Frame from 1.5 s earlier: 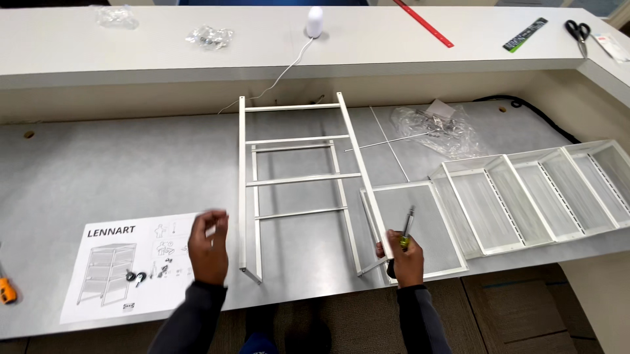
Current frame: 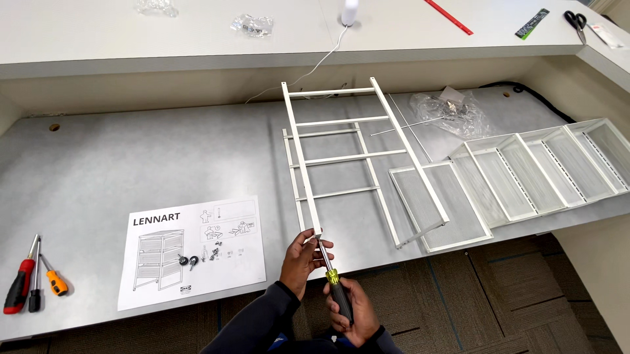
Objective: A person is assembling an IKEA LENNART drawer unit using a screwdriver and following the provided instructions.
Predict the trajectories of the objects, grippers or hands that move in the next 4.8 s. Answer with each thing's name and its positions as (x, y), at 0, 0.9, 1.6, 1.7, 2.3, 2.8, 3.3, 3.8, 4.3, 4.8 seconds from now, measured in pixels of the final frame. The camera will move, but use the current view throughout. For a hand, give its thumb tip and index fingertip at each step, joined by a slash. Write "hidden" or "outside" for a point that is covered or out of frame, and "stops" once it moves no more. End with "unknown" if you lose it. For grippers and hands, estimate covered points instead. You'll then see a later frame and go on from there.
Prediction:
screwdriver with black and yellow handle: (333, 277) (334, 273) (327, 277) (326, 273) (328, 271) (328, 269) (320, 274) (316, 273) (305, 264) (296, 255)
white ladder-like side frame: (354, 156) (351, 156) (353, 154) (352, 155) (352, 154) (352, 151) (353, 154) (353, 153) (350, 140) (350, 140)
left hand: (314, 239)/(316, 232) (319, 242)/(318, 230) (320, 241)/(320, 230) (319, 241)/(318, 228) (317, 243)/(316, 226) (316, 239)/(317, 226) (314, 241)/(317, 229) (311, 248)/(311, 228) (311, 300)/(296, 290) (284, 283)/(292, 284)
right hand: (341, 277)/(326, 291) (330, 283)/(334, 278) (335, 280)/(320, 282) (323, 281)/(318, 280) (332, 284)/(333, 276) (349, 279)/(319, 277) (335, 282)/(308, 297) (329, 284)/(304, 291) (301, 278)/(305, 279) (300, 262)/(300, 268)

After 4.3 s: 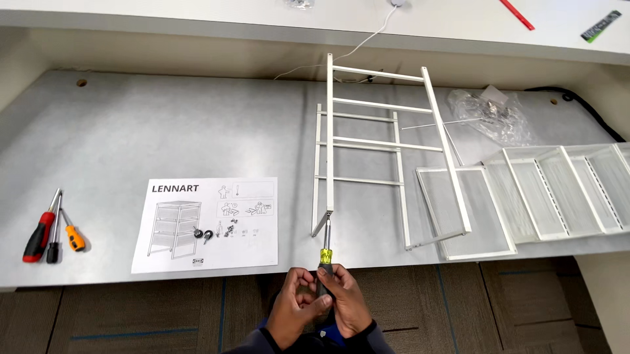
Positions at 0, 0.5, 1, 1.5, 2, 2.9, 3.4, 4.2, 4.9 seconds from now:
screwdriver with black and yellow handle: (326, 258) (317, 247) (310, 242) (313, 239) (312, 235) (313, 224) (318, 223) (251, 292) (310, 267)
left hand: (328, 295)/(313, 283) (302, 274)/(310, 276) (310, 266)/(304, 262) (309, 260)/(304, 256) (310, 254)/(305, 253) (314, 240)/(302, 239) (318, 237)/(318, 227) (246, 302)/(255, 299) (302, 276)/(306, 270)
right hand: (320, 271)/(323, 272) (321, 256)/(320, 261) (313, 249)/(304, 241) (312, 233)/(304, 228) (325, 202)/(313, 200) (321, 186)/(313, 187) (321, 185)/(316, 186) (250, 231)/(250, 235) (330, 247)/(319, 248)

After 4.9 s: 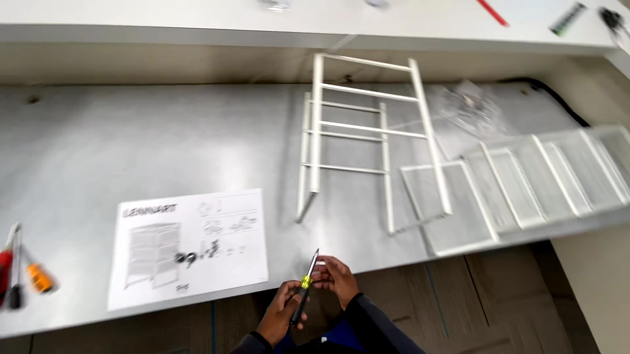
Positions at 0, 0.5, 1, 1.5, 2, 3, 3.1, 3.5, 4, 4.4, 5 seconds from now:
screwdriver with black and yellow handle: (306, 282) (401, 274) (435, 260) (440, 259) (439, 255) (424, 251) (425, 249) (409, 250) (396, 254) stops
white ladder-like side frame: (373, 129) (373, 129) (377, 132) (377, 132) (374, 130) (365, 129) (364, 126) (362, 125) (361, 128) (365, 128) (361, 125)
left hand: (299, 293)/(302, 285) (403, 294)/(395, 276) (448, 281)/(430, 264) (455, 278)/(433, 261) (458, 277)/(432, 261) (430, 264)/(420, 266) (439, 267)/(418, 264) (405, 265)/(409, 266) (399, 269)/(388, 268) (397, 267)/(391, 268) (384, 263)/(398, 270)
right hand: (325, 259)/(313, 260) (411, 250)/(401, 240) (445, 233)/(431, 217) (446, 234)/(428, 217) (442, 230)/(428, 213) (426, 222)/(419, 204) (424, 222)/(417, 204) (419, 225)/(411, 205) (415, 227)/(405, 209) stops

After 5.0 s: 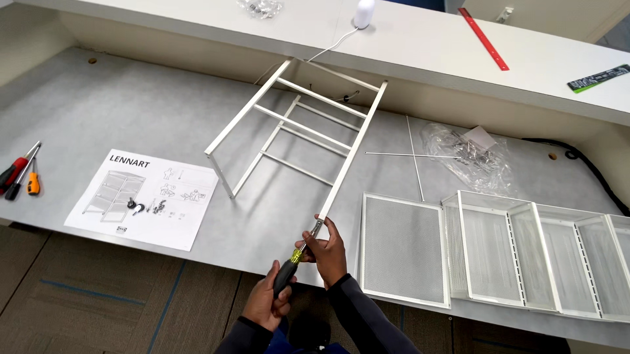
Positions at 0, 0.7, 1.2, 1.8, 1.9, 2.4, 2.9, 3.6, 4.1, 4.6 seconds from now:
screwdriver with black and yellow handle: (296, 256) (297, 257) (293, 262) (299, 262) (300, 262) (302, 262) (304, 262) (305, 269) (296, 274) (212, 263)
left hand: (275, 261)/(292, 276) (280, 265)/(296, 279) (277, 268)/(285, 269) (285, 269)/(287, 271) (289, 273)/(287, 272) (293, 273)/(293, 269) (297, 271)/(297, 269) (296, 271)/(302, 272) (290, 283)/(295, 283) (207, 271)/(214, 272)
right hand: (304, 233)/(315, 217) (301, 231)/(312, 218) (312, 229)/(314, 217) (324, 227)/(316, 217) (324, 227)/(317, 218) (325, 226)/(322, 220) (324, 226)/(324, 220) (324, 225)/(328, 219) (326, 226)/(343, 218) (296, 235)/(317, 227)

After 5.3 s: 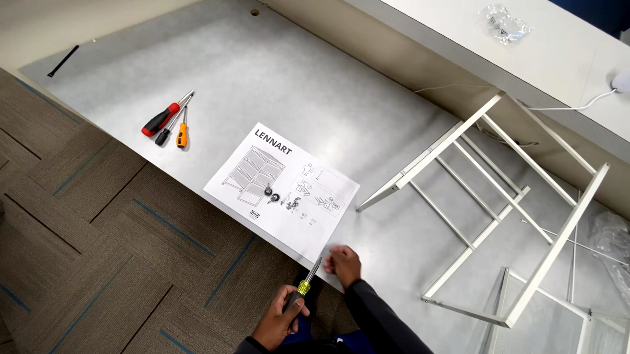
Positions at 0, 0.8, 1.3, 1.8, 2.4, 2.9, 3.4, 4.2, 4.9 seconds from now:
screwdriver with black and yellow handle: (303, 288) (351, 279) (432, 290) (430, 247) (432, 266) (430, 255) (424, 251) (491, 329) outside
white ladder-like side frame: (494, 201) (494, 201) (499, 194) (504, 219) (504, 238) (504, 244) (496, 238) (493, 233) (484, 227)
left hand: (301, 296)/(302, 297) (344, 291)/(346, 278) (400, 199)/(401, 195) (412, 251)/(409, 253) (407, 279)/(408, 283) (413, 285)/(398, 288) (406, 290)/(410, 285) (430, 259)/(429, 251) (420, 251)/(412, 250)
right hand: (333, 250)/(331, 253) (352, 264)/(341, 272) (425, 263)/(413, 275) (420, 218)/(419, 226) (420, 242)/(421, 252) (417, 251)/(433, 265) (413, 254)/(429, 264) (499, 303)/(489, 293) outside

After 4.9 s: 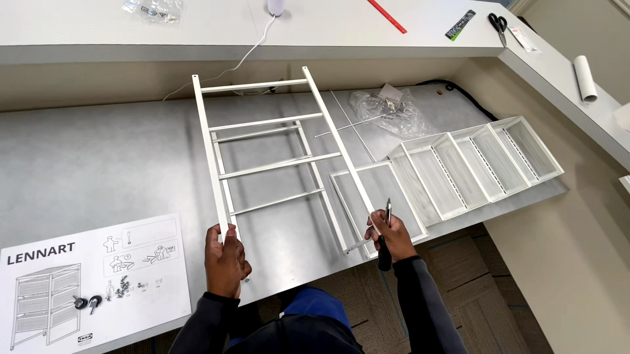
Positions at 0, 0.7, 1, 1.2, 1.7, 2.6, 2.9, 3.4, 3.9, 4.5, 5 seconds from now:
screwdriver with black and yellow handle: (386, 236) (399, 247) (377, 262) (338, 263) (271, 260) (208, 236) (211, 229) (210, 223) (215, 214) (214, 210) (216, 204)
white ladder-like side frame: (281, 165) (292, 158) (249, 156) (181, 173) (26, 240) (51, 171) (77, 161) (90, 156) (114, 167) (117, 167) (113, 163)
left hand: (231, 228)/(229, 232) (225, 244)/(234, 238) (155, 268)/(164, 266) (72, 295)/(99, 299) outside (99, 77)/(85, 87) (136, 80)/(124, 90) (147, 82)/(135, 99) (155, 116)/(138, 126) (196, 232)/(198, 230) (220, 290)/(227, 279)
right hand: (372, 214)/(373, 220) (379, 234)/(380, 243) (354, 260)/(360, 262) (315, 268)/(322, 265) (235, 247)/(244, 256) (178, 239)/(173, 240) (181, 231)/(195, 223) (191, 219)/(198, 214) (193, 210)/(191, 211) (197, 201)/(198, 199) (198, 188)/(198, 191)

